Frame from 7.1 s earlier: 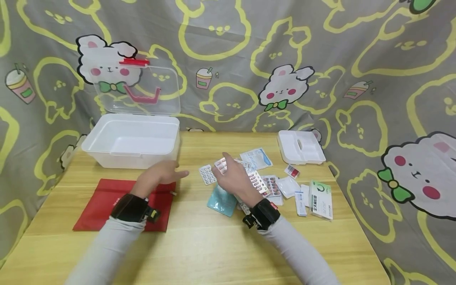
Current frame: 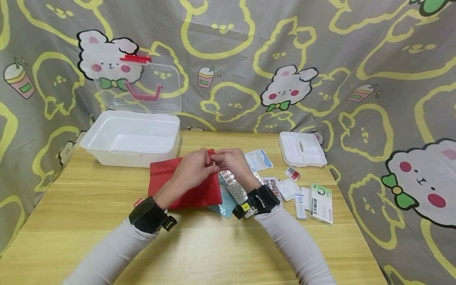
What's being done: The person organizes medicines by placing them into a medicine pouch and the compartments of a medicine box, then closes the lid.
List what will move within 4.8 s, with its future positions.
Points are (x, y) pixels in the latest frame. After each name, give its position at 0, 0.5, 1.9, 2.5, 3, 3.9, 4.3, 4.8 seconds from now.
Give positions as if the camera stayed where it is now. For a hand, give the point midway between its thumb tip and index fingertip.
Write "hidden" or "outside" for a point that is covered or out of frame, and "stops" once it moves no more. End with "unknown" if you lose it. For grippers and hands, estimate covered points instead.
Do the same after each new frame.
red zippered medicine pouch: (185, 182) (187, 182) (187, 184) (187, 184) (187, 183) (192, 181) (196, 180) (196, 180)
left hand: (213, 167) (211, 165) (186, 174) (163, 177) (140, 183) (144, 180) (169, 162) (195, 155)
right hand: (210, 156) (212, 156) (211, 160) (214, 160) (219, 159) (221, 156) stops

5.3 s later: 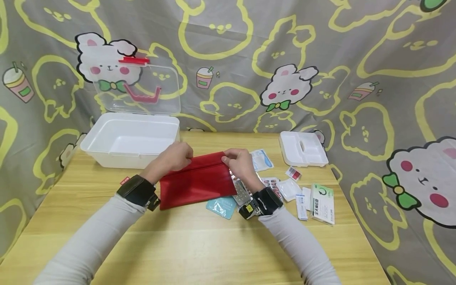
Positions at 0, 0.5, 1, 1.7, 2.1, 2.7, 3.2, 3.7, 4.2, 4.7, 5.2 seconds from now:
red zippered medicine pouch: (197, 181) (195, 183) (192, 188) (189, 179) (186, 179) (185, 181) (187, 181) (189, 180) (191, 177) (189, 177) (187, 177)
left hand: (187, 163) (190, 164) (192, 170) (190, 165) (187, 166) (188, 167) (189, 167) (190, 170) (180, 168) (172, 167) (171, 168)
right hand: (222, 157) (224, 154) (222, 149) (196, 167) (189, 171) (189, 174) (192, 175) (194, 174) (202, 173) stops

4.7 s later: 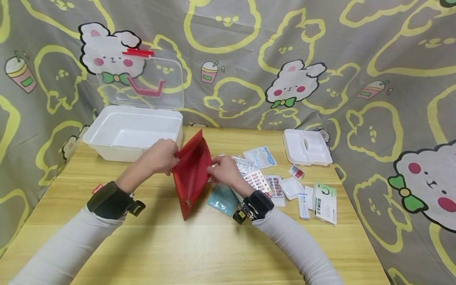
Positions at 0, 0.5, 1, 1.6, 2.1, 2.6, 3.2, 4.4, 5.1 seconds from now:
blister pack of orange capsules: (225, 161) (225, 161) (225, 161) (225, 161) (225, 161) (224, 166) (224, 167) (223, 160) (216, 149)
right hand: (207, 168) (204, 169) (204, 169) (211, 156) (224, 151) (228, 160) (230, 165) (227, 157) (218, 143)

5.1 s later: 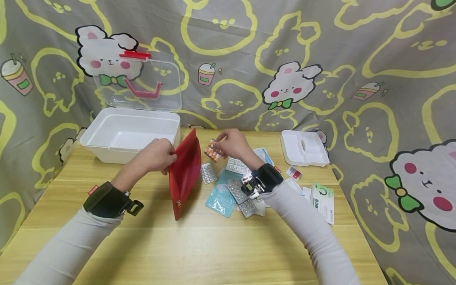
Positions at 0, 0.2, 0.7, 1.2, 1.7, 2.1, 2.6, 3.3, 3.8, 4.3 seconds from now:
blister pack of orange capsules: (213, 150) (208, 148) (192, 165) (187, 172) hidden hidden hidden (186, 176) (187, 173) (187, 173)
right hand: (215, 144) (209, 141) (192, 157) (187, 162) (190, 156) (191, 157) (192, 154) (192, 155) (209, 145) (232, 155)

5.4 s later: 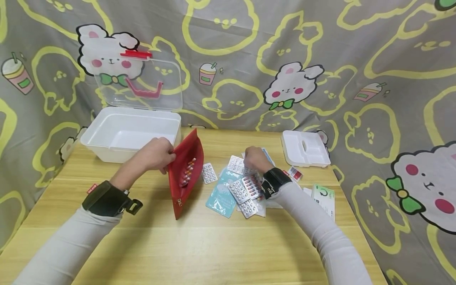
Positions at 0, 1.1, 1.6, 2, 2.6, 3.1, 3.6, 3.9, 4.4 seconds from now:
silver blister pack of small pills: (239, 165) (235, 156) (222, 148) (209, 147) (197, 156) (191, 162) (189, 169) stops
right hand: (249, 162) (244, 152) (231, 144) (219, 143) (205, 150) (195, 151) (195, 154) (195, 155) (201, 147)

